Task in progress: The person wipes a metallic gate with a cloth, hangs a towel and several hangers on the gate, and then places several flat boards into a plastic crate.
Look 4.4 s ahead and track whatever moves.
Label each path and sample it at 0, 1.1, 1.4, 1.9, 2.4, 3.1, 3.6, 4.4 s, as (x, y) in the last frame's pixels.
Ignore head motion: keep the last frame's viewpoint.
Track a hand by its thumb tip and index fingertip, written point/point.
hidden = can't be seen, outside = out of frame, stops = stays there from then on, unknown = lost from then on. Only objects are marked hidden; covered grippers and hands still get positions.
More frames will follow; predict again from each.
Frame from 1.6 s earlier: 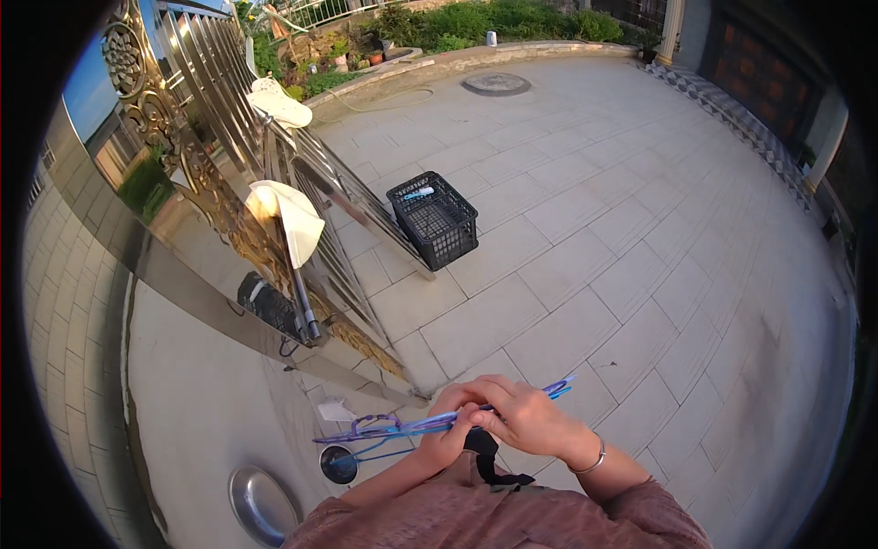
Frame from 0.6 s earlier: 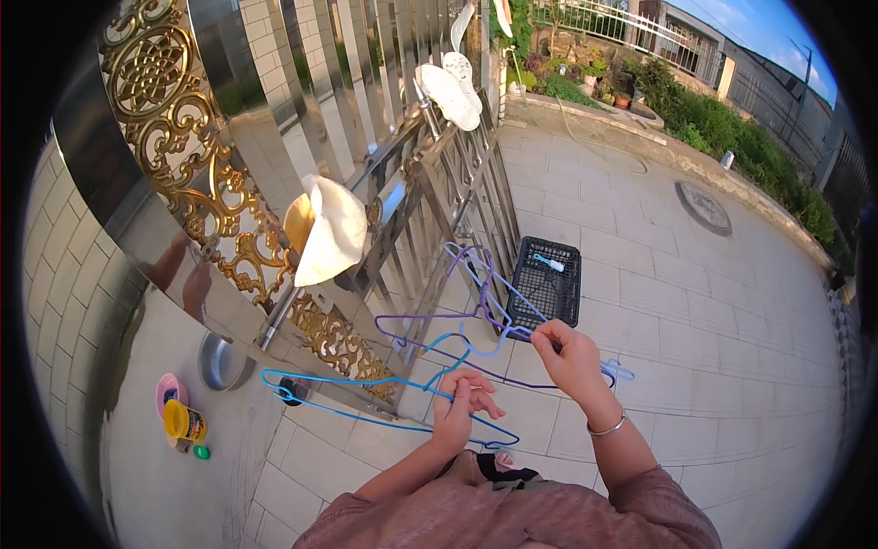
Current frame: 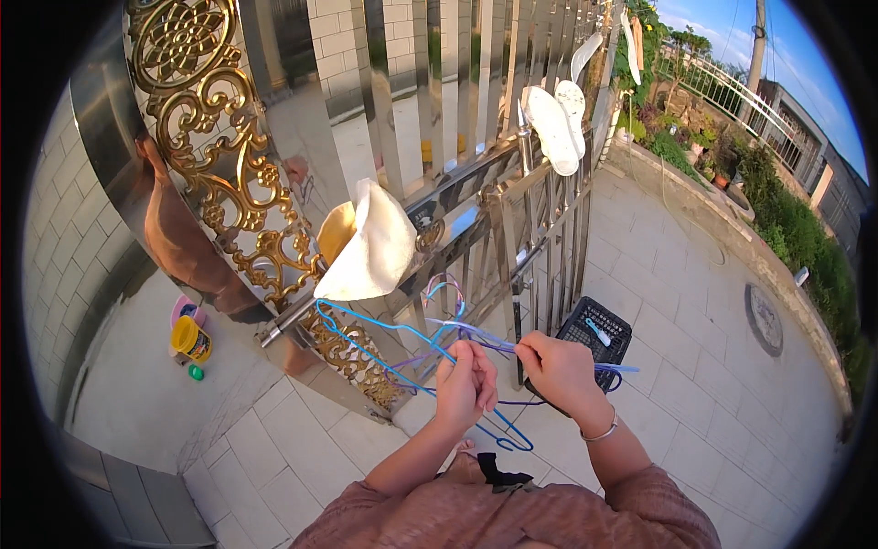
pale lavender wire hanger: (510, 344) (494, 289) (491, 265) (492, 284) (466, 294) (468, 219) (468, 289) (471, 291)
purple wire hanger: (473, 368) (492, 314) (480, 279) (474, 297) (448, 308) (430, 337) (406, 366) (406, 375)
bright blue wire hanger: (425, 368) (451, 324) (432, 344) (388, 376) (382, 403) (364, 419) (356, 441) (357, 448)
left hand: (457, 342)/(480, 353) (459, 273)/(490, 275) (441, 304)/(471, 308) (430, 314)/(426, 303) (403, 327)/(404, 320) (384, 359)/(388, 360) (361, 385)/(365, 386) (365, 400)/(368, 401)
right hand: (521, 350)/(529, 352) (520, 275)/(526, 271) (515, 250)/(520, 248) (512, 249)/(511, 251) (486, 260)/(486, 265) (479, 185)/(474, 192) (473, 263)/(470, 269) (479, 269)/(479, 276)

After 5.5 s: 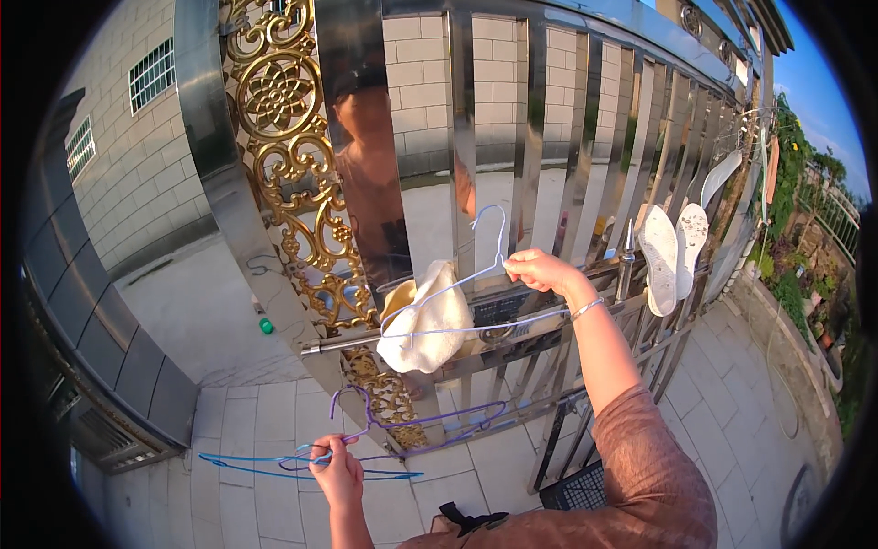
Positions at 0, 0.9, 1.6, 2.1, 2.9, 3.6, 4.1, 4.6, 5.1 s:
pale lavender wire hanger: (494, 298) (483, 341) (489, 333) stops
purple wire hanger: (377, 439) (382, 447) (461, 406) (488, 407) (543, 382) (527, 305) (529, 332) (537, 326) (537, 326)
bright blue wire hanger: (309, 468) (308, 482) (383, 452) (424, 450) (429, 438) (422, 436) (427, 438) (524, 399) (574, 324)
left hand: (333, 437)/(338, 439) (334, 447)/(339, 449) (414, 414)/(422, 412) (445, 408)/(453, 414) (462, 406)/(463, 379) (449, 415)/(463, 407) (478, 424)/(491, 423) (559, 354)/(579, 365) (607, 360)/(605, 339)
right hand: (509, 263)/(520, 278) (490, 309)/(497, 317) (477, 407)/(486, 386) (560, 402)/(558, 375) (602, 378)/(596, 352) (591, 312)/(582, 287) (594, 340)/(578, 306) (590, 432)/(595, 393) (649, 343)/(643, 316)

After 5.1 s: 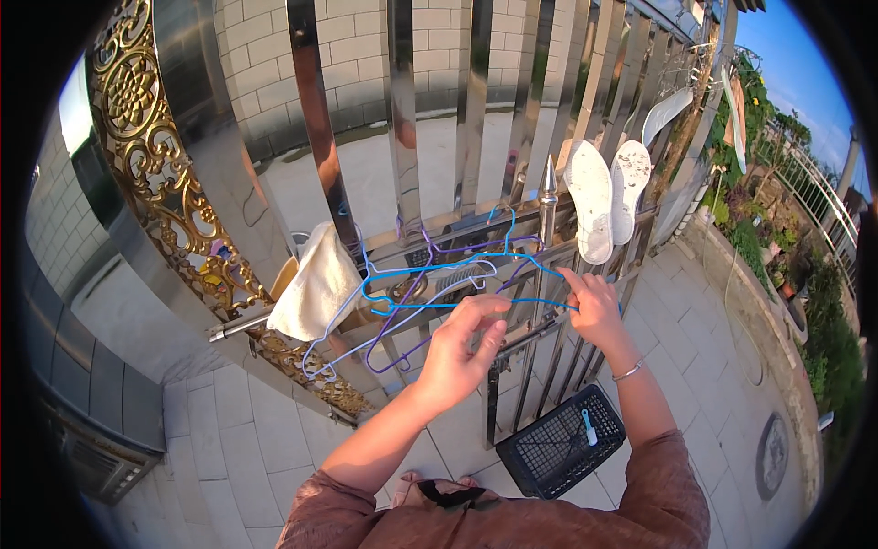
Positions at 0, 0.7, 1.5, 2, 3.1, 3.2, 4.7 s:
bright blue wire hanger: (487, 280) (473, 256) (466, 245) (466, 245) (466, 245) (466, 245) hidden
left hand: (508, 332)/(505, 306) (416, 313)/(412, 305) (398, 326)/(403, 316) (472, 468)/(488, 463) outside outside (102, 304)/(109, 303)
right hand: (576, 300)/(566, 269) (556, 255)/(535, 234) (619, 434)/(618, 431) (512, 538)/(511, 534) (364, 525)/(370, 525) (355, 523)/(361, 523) (195, 289)/(197, 291)

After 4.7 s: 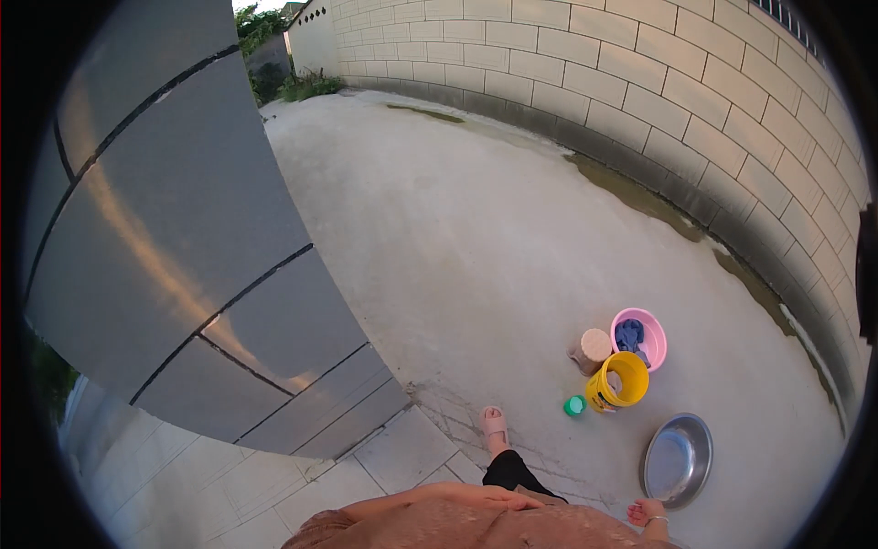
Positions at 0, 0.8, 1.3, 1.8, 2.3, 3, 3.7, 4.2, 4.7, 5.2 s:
left hand: (524, 503)/(544, 507) (450, 162)/(459, 172) (403, 108)/(411, 113) (372, 93)/(378, 96) (344, 86)/(349, 89) (314, 85)/(317, 87) (292, 85)/(294, 86) (278, 87)/(280, 89) (260, 94)/(261, 95) (239, 102)/(240, 103)
right hand: (638, 499)/(634, 500) (466, 216)/(467, 220) (461, 154)/(460, 155) (410, 133)/(410, 135) (360, 108)/(360, 110) (367, 102)/(366, 103) (309, 104)/(309, 105) (296, 101)/(296, 102) (269, 111)/(270, 112) (254, 114)/(255, 115)

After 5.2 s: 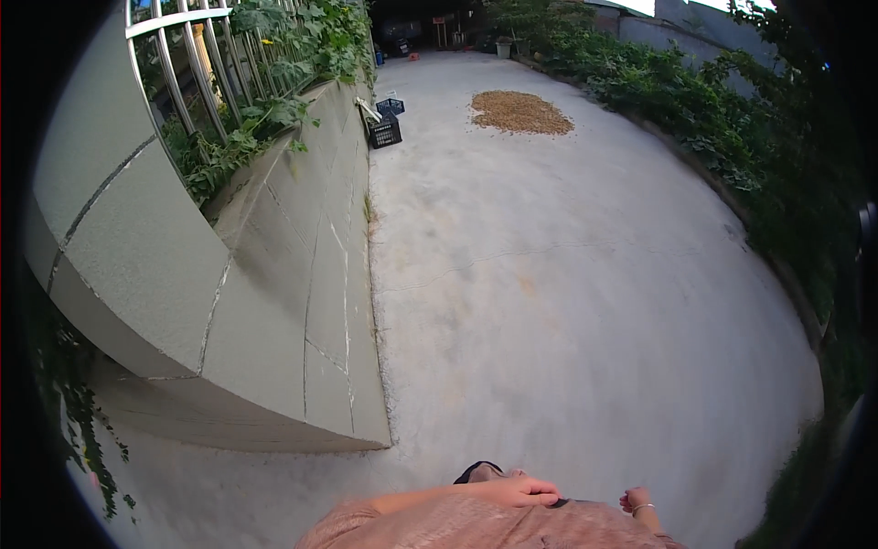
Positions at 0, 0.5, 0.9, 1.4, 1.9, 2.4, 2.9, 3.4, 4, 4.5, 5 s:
left hand: (552, 499)/(558, 502) (543, 270)/(550, 282) (509, 166)/(514, 174) (454, 119)/(458, 123) (452, 85)/(454, 89) (427, 86)/(427, 89) (418, 80)/(417, 82) (392, 91)/(392, 93) (364, 103)/(361, 102) stops
right hand: (627, 491)/(623, 492) (551, 301)/(550, 307) (595, 276)/(594, 279) (463, 142)/(464, 146) (500, 133)/(500, 136) (447, 112)/(448, 115) (456, 99)/(458, 100) (412, 90)/(413, 93) (397, 100)/(398, 101) (404, 103)/(405, 104) (398, 106)/(396, 107)

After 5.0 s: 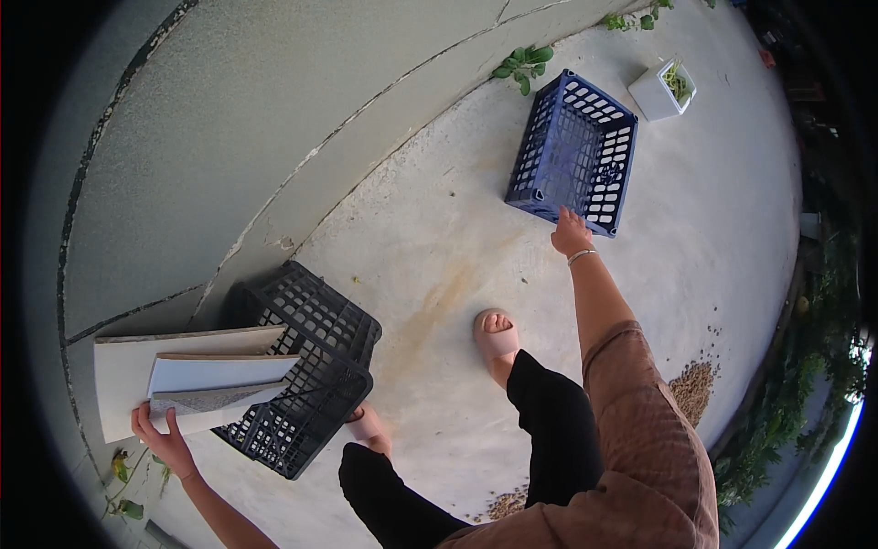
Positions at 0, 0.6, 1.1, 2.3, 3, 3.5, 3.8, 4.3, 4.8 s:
blue plastic crate: (573, 155) (488, 195) (398, 248) stops
gray speckled tile piece: (213, 402) (213, 402) (201, 408) (366, 199) (343, 187) stops
white rectangular tile: (219, 372) (219, 372) (219, 372) (222, 388) (369, 339) (363, 230) (344, 211) (354, 233) (354, 233)
small beige tile: (203, 420) (203, 420) (203, 420) (203, 420) (203, 420) (203, 420) (203, 420) (188, 429) (328, 363)
left hand: (163, 412)/(143, 403) (169, 415)/(146, 406) (196, 416)/(178, 406) (187, 391)/(165, 382) (341, 372)/(327, 361) (163, 423)/(146, 421) (161, 443)/(138, 441) (171, 449)/(163, 449) (290, 413)/(271, 415)
right hand: (558, 234)/(564, 209) (429, 237)/(431, 228) (195, 416)/(183, 404) (368, 166)/(364, 160) (363, 354)/(349, 333) (368, 216)/(370, 199) (331, 240)/(325, 221) (198, 431)/(176, 398) (324, 370)/(322, 341)

